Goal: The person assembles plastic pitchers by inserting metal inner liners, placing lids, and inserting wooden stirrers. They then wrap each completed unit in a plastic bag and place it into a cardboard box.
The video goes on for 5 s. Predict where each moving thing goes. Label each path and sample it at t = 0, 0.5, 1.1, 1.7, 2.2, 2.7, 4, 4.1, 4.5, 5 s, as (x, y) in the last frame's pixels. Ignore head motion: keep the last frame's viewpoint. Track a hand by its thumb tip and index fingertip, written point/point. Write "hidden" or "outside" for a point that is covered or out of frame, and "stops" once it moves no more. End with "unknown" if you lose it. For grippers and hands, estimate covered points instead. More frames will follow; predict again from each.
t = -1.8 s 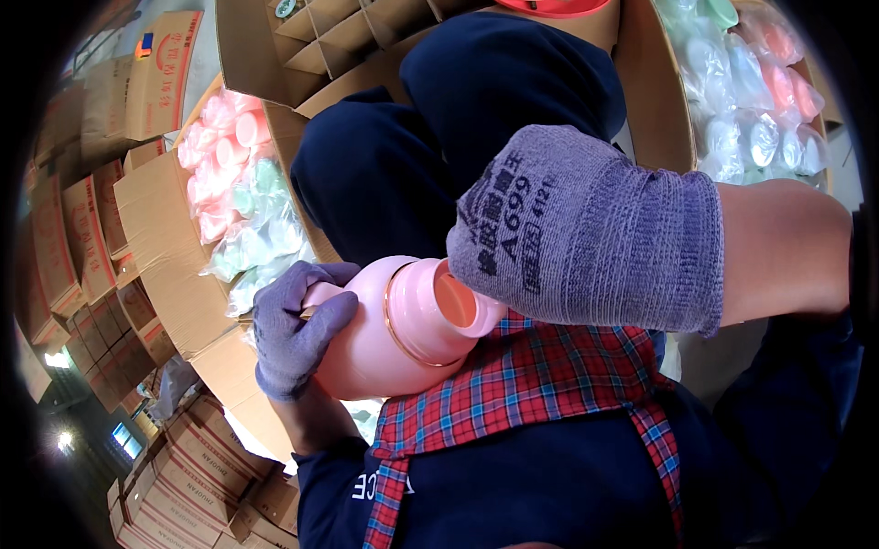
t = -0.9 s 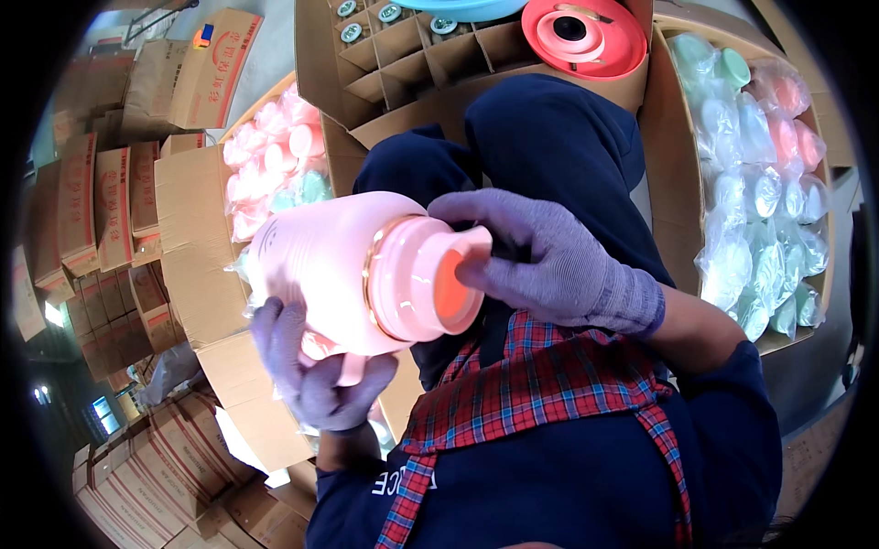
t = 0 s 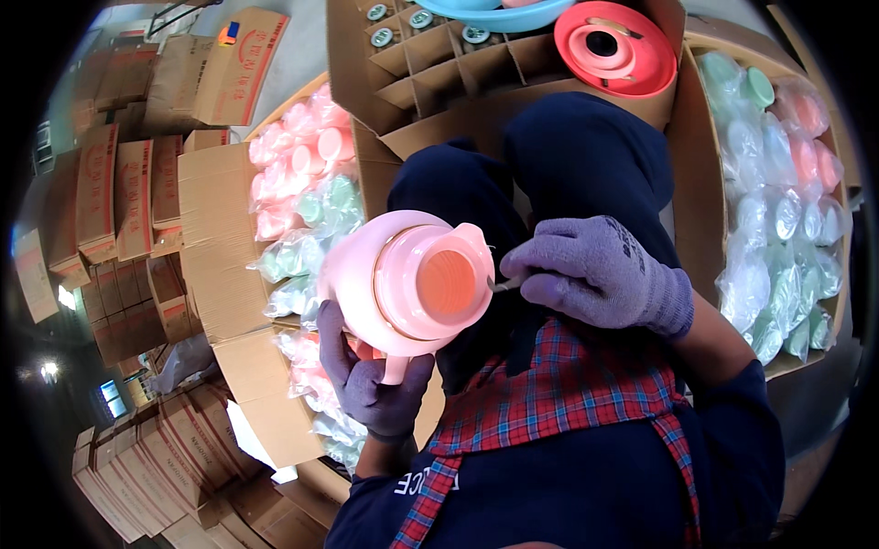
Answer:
pink pitcher body: (398, 281) (389, 303) (401, 293) (399, 288) (403, 280) (401, 269) (359, 299) (364, 296) (361, 278) (398, 292)
curved metal blade: (505, 285) (484, 282) (511, 265) (534, 294) (536, 269) hidden (465, 247) (469, 242) (469, 202) (550, 234)
left hand: (409, 344)/(392, 349) (390, 378)/(370, 374) (452, 350)/(411, 361) (464, 349)/(435, 344) (461, 341)/(440, 339) (452, 331)/(431, 335) (291, 261)/(302, 238) (302, 259)/(303, 234) (281, 227)/(311, 212) (301, 285)/(318, 275)
right hand: (531, 295)/(519, 273) (505, 288)/(495, 264) (542, 275)/(531, 243) (549, 297)/(559, 288) (563, 276)/(570, 261) (544, 244)/(542, 226) (431, 308)/(386, 273) (434, 302)/(389, 266) (427, 269)/(391, 231) (495, 278)/(452, 262)

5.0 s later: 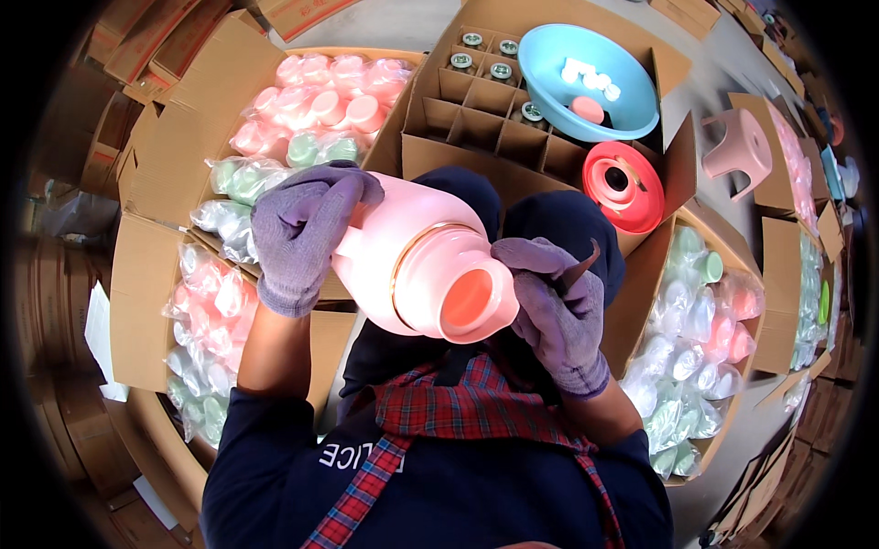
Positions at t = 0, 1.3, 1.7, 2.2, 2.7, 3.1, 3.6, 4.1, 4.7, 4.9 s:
pink pitcher body: (419, 257) (527, 221) (515, 196) (510, 201) (503, 237) (503, 237) (497, 261) (526, 343) (599, 362) (591, 342)
curved metal blade: (580, 269) hidden hidden hidden hidden hidden hidden (640, 224) stops
silver inner liner: (532, 113) (532, 113) (525, 112) (525, 118) (481, 70) (510, 57) (582, 155) (624, 344) (579, 358) (537, 342)
left hand: (347, 195)/(358, 200) (489, 143)/(507, 169) (477, 149)/(467, 155) (463, 162)/(453, 166) (478, 138)/(425, 63) (527, 76)/(466, 0) (467, 300)/(467, 182) (442, 390)/(433, 280) (583, 428)/(639, 296) (558, 398)/(589, 294)
right hand: (519, 283)/(499, 254) (600, 145)/(600, 133) (522, 122)/(520, 111) (522, 118)/(523, 112) (530, 89)/(511, 40) (589, 88)/(635, 41) (644, 159)/(627, 121) (624, 364)/(623, 316) (568, 362)/(587, 330) (572, 363)/(591, 330)

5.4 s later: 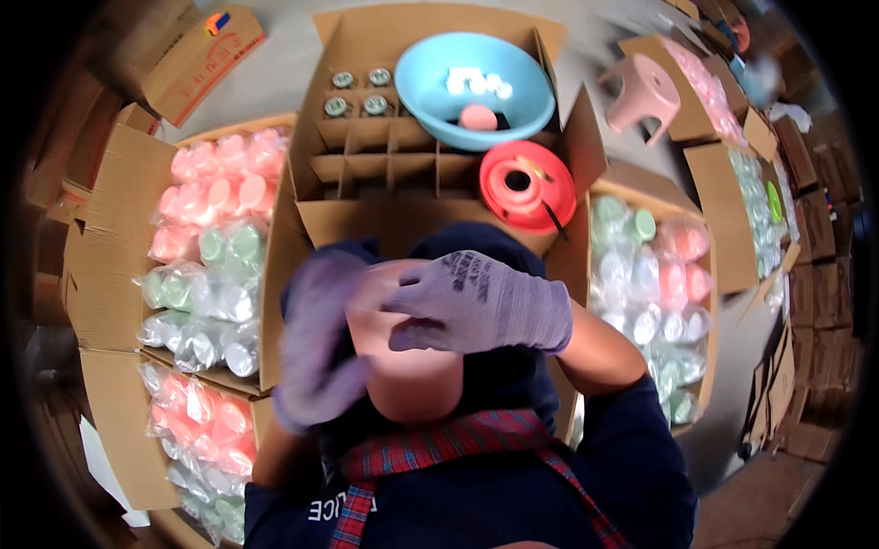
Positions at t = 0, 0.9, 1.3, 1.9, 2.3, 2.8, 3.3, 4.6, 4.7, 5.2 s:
pink pitcher body: (409, 357) (413, 356) (413, 356) (413, 356) (413, 362) (411, 358) (408, 364) (429, 399) (433, 403) (415, 413)
pink round base with black center: (518, 181) (396, 187) (400, 200) (412, 256) (409, 287) (405, 280) (405, 285) (439, 397) (448, 410) (478, 431)
left hand: (379, 355)/(372, 295) (447, 258)/(388, 136) (436, 289)/(391, 160) (378, 318)/(412, 246) (377, 316)/(407, 291) (346, 268)/(369, 230) (345, 278)/(364, 244) (394, 278)/(415, 253) (405, 289)/(428, 269) (403, 370)/(415, 363)
right hand: (409, 340)/(415, 319) (408, 215)/(405, 145) (393, 245)/(396, 157) (478, 225)/(457, 197) (468, 302)/(430, 285) (470, 275)/(451, 230) (430, 405)/(416, 308) (473, 388)/(440, 386) (476, 412)/(443, 412) (493, 436)/(468, 432)

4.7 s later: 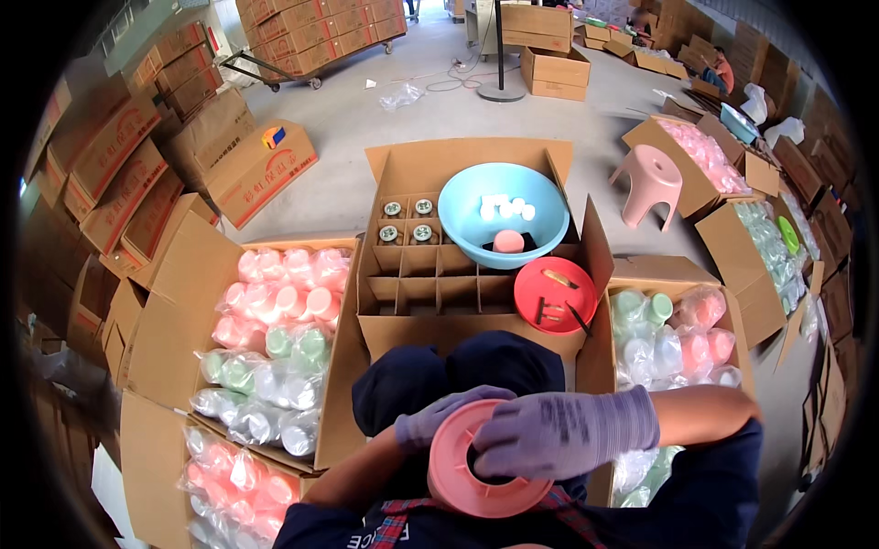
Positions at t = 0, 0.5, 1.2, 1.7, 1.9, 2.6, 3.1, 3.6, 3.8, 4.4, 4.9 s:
pink pitcher body: (478, 478) (462, 484) (449, 458) (466, 470) (469, 476) (488, 478) (482, 474) (452, 413) (454, 412) (463, 343) (457, 332)
pink round base with black center: (490, 457) (512, 481) (472, 426) (497, 459) (518, 475) (533, 469) (534, 461) hidden hidden hidden hidden
two-pronged T-handle wrench: (548, 312) (548, 312) (543, 311) (535, 456) (533, 470) (539, 464) (542, 437) (557, 289) (546, 308) stops
white stopper: (529, 211) (529, 211) (529, 211) (529, 211) (529, 211) (529, 211) (529, 211) (529, 211) (529, 211) (542, 210) (468, 265)
left hand: (455, 380)/(474, 365) (453, 441)/(463, 437) (416, 400)/(420, 409) (468, 398)/(470, 405) (493, 416)/(489, 419) (485, 452)/(472, 443) (487, 490)/(461, 463) (408, 452)/(422, 436) (412, 435)/(399, 434) (453, 350)/(440, 347) (454, 349)/(441, 328)
right hand: (512, 460)/(486, 457) (530, 489)/(507, 484) (533, 311)/(539, 306) (558, 458)/(545, 444) (559, 492)/(553, 486) (554, 473)/(544, 460) (544, 441)/(549, 427) (552, 292)/(556, 288) (540, 310)/(545, 305) (533, 222)/(535, 206) (488, 277)/(470, 247)

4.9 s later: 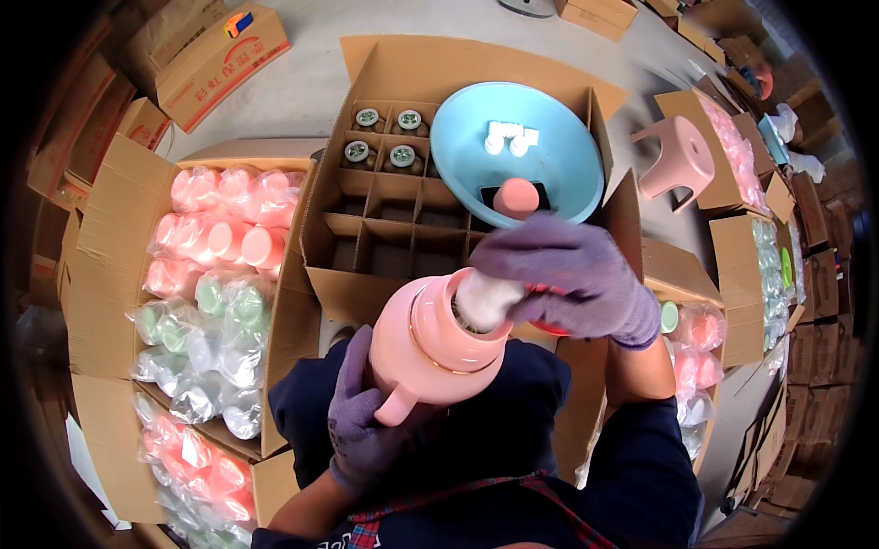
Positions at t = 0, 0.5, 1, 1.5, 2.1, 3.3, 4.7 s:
pink pitcher body: (437, 343) (431, 333) (436, 360) (427, 500) (415, 497) (464, 445) (441, 475)
white stopper: (483, 298) (464, 282) hidden hidden hidden hidden hidden
pink cup lid: (516, 199) (517, 200) (497, 351) (485, 411) (432, 405) (506, 374) (445, 442)
clear plastic bag: hidden hidden hidden hidden hidden (154, 299) (530, 204)
left hand: (437, 401)/(419, 363) (427, 401)/(405, 374) (430, 417)/(414, 392) (493, 529)/(490, 504) (503, 505)/(498, 479) (164, 282)/(148, 275) (413, 242)/(406, 227)
right hand: (512, 322)/(489, 256) (512, 186)/(528, 158) (519, 378)/(490, 280) (498, 444)/(506, 395) (426, 404)/(416, 368) (505, 362)/(509, 335) (488, 271)/(551, 200)

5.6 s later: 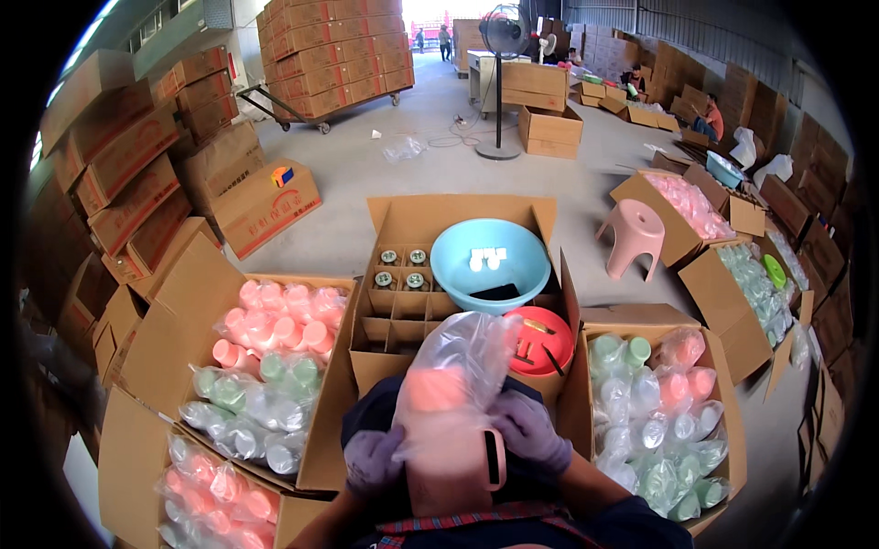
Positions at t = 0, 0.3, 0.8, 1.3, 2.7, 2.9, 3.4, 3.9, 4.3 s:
pink pitcher body: (446, 453) (446, 453) (446, 449) (530, 444) (648, 385) (653, 394) (664, 407) stops
pink cup lid: (437, 390) (437, 390) (430, 385) hidden hidden hidden (672, 362) hidden hidden
clear plastic bag: (457, 377) (471, 409) (447, 431) (502, 443) (647, 379) (652, 387) (666, 393) stops
mint green pitcher: (637, 353) (637, 353) (637, 353) (637, 353) (637, 353) (637, 353) (625, 350) (648, 337) (614, 326)
left hand: (405, 450)/(403, 428) (415, 492)/(412, 477) (407, 534)/(419, 524) (385, 461)/(379, 447) (588, 394)/(597, 382) (589, 394)/(597, 381) (590, 392)/(598, 379) (568, 395)/(575, 384) (508, 361)/(494, 325)
right hand: (493, 421)/(491, 409) (512, 479)/(507, 470) (495, 447)/(478, 432) (580, 403)/(579, 381) (667, 362)/(671, 360) (666, 363)/(668, 361) (621, 364)/(634, 345) (653, 346)/(675, 326) (665, 387)/(680, 354)

